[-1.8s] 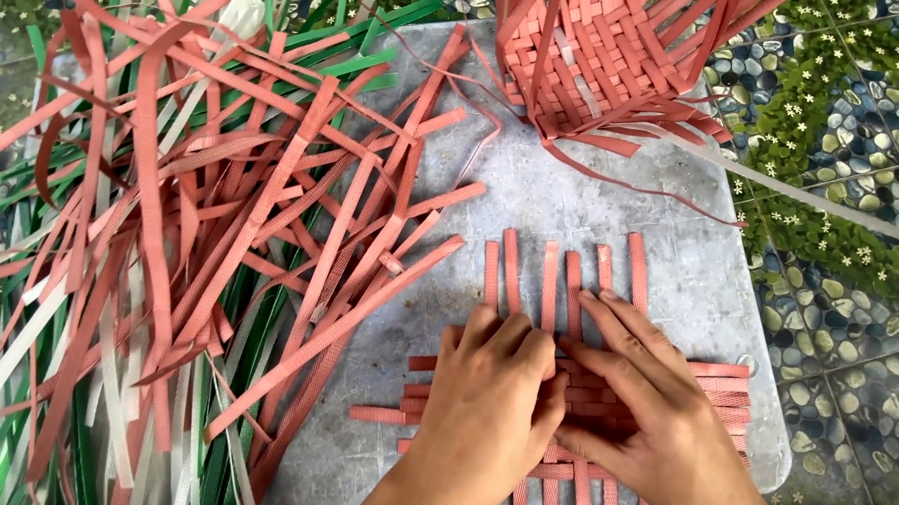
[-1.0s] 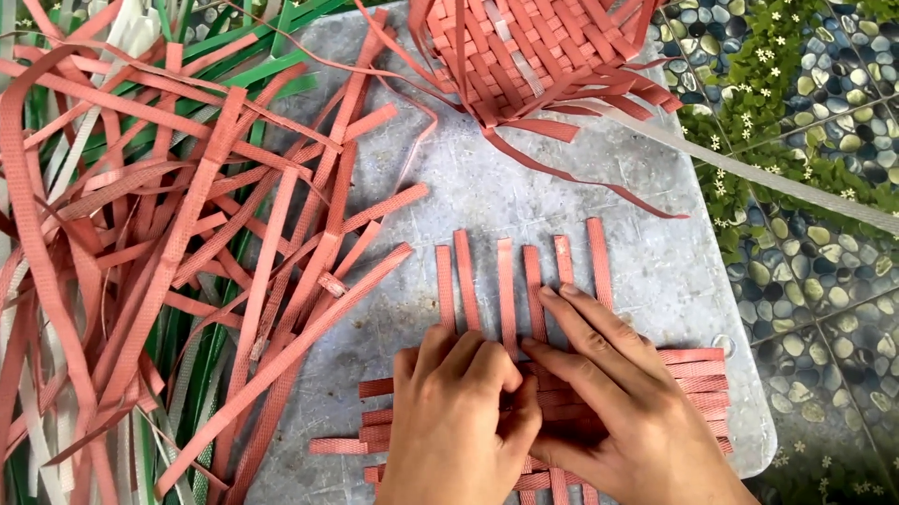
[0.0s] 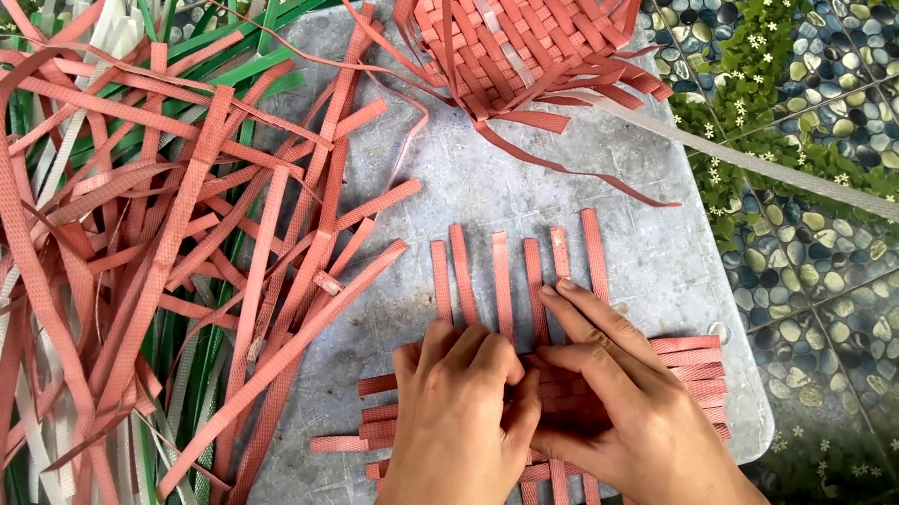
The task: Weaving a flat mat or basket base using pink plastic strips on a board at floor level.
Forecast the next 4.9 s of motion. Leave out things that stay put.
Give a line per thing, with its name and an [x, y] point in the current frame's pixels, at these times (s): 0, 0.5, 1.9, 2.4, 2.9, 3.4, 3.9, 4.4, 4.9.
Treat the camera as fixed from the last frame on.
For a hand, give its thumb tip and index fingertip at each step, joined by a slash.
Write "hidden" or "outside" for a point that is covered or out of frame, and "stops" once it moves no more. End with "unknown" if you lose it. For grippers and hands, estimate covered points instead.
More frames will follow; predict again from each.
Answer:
flat woven pink strip mat: [552, 393] [555, 398] [530, 416] [530, 422] [526, 421] [529, 422] [528, 423] [533, 425] [536, 422]
left hand: [526, 378]/[508, 392] [518, 387]/[505, 398] [528, 379]/[498, 364] [524, 385]/[497, 382] [509, 399]/[489, 392] [512, 383]/[498, 377] [520, 383]/[512, 382] [524, 381]/[513, 389] [539, 388]/[516, 408]
right hand: [526, 417]/[546, 369] [528, 416]/[552, 318] [543, 366]/[529, 353] [564, 414]/[529, 366] [566, 403]/[541, 363] [559, 397]/[557, 364] [556, 402]/[564, 368] [554, 409]/[557, 372] [558, 406]/[569, 359]

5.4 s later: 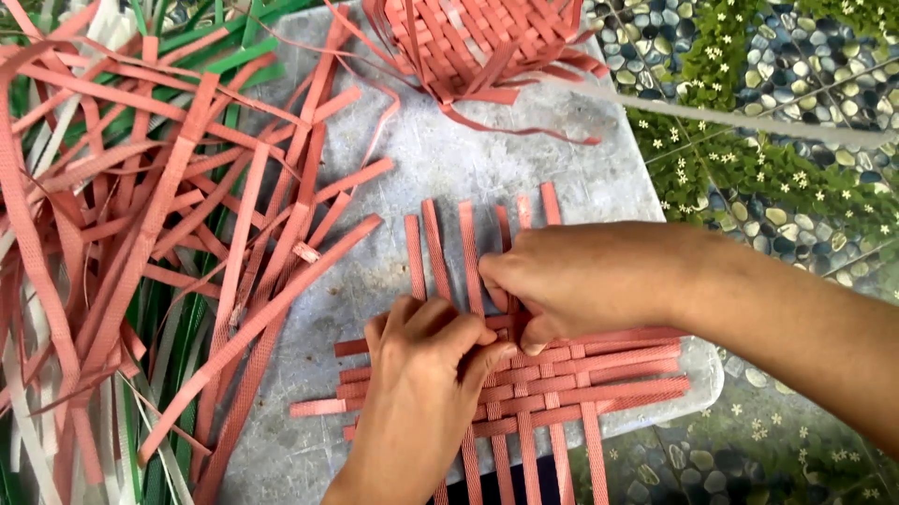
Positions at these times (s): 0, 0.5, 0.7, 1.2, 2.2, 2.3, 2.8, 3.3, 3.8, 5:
flat woven pink strip mat: [508, 373] [504, 372] [505, 370] [499, 376] [483, 370] [485, 373] [485, 370] [485, 367] [481, 366] [502, 368]
left hand: [511, 354]/[484, 358] [471, 364]/[490, 333] [442, 364]/[483, 338] [457, 360]/[491, 314] [435, 359]/[428, 333] [445, 362]/[429, 334] [424, 360]/[418, 354] [436, 347]/[418, 338] [434, 358]/[430, 345] [474, 422]/[464, 394]
right hand: [528, 356]/[532, 315] [526, 355]/[529, 307] [525, 358]/[531, 307] [523, 350]/[523, 322] [520, 350]/[521, 308] [515, 353]/[521, 309] [521, 350]/[505, 307] [526, 347]/[507, 317] [625, 296]/[648, 273] [665, 301]/[669, 302]

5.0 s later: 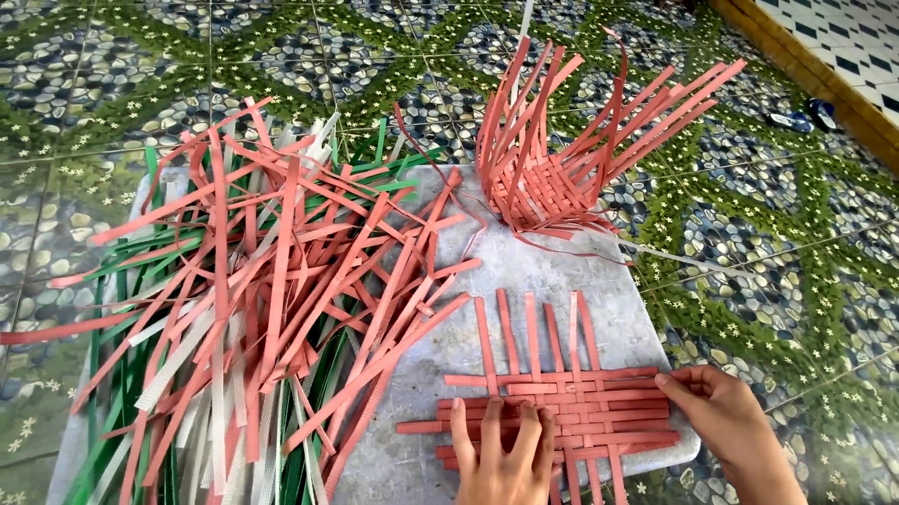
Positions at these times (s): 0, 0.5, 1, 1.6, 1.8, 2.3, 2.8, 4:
left hand: [549, 438]/[543, 416] [545, 438]/[544, 419] [559, 466]/[544, 417] [537, 444]/[511, 391] [538, 448]/[513, 390] [520, 451]/[511, 383] [487, 429]/[505, 382] [485, 369]/[499, 376]
right hand: [661, 377]/[662, 381] [664, 381]/[658, 378] [650, 380]/[643, 379] [650, 372]/[650, 377] [636, 382]/[653, 375] [626, 384]/[652, 372] [626, 386]/[653, 376] [596, 407]/[636, 380]

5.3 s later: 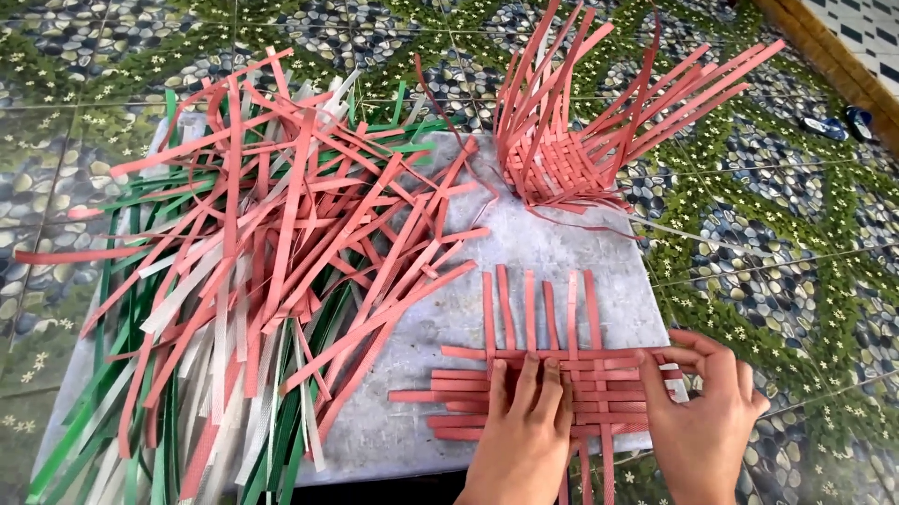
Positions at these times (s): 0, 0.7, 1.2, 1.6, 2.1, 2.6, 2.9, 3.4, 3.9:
flat woven pink strip mat: [548, 393] [547, 392] [545, 390] [543, 395] [540, 391] [543, 391] [547, 392] [541, 399] [574, 418]
left hand: [568, 421]/[563, 383] [577, 447]/[562, 381] [565, 433]/[559, 386] [573, 456]/[554, 391] [555, 431]/[553, 400] [559, 432]/[556, 405] [568, 428]/[560, 388] [572, 435]/[558, 394] [537, 362]/[542, 322]
right hand: [642, 362]/[668, 359] [609, 380]/[605, 358] [658, 361]/[665, 370] [648, 370]/[657, 374] [609, 368]/[609, 356] [668, 358]/[681, 346] [641, 367]/[658, 359] [608, 379]/[599, 380] [529, 417]/[532, 374]

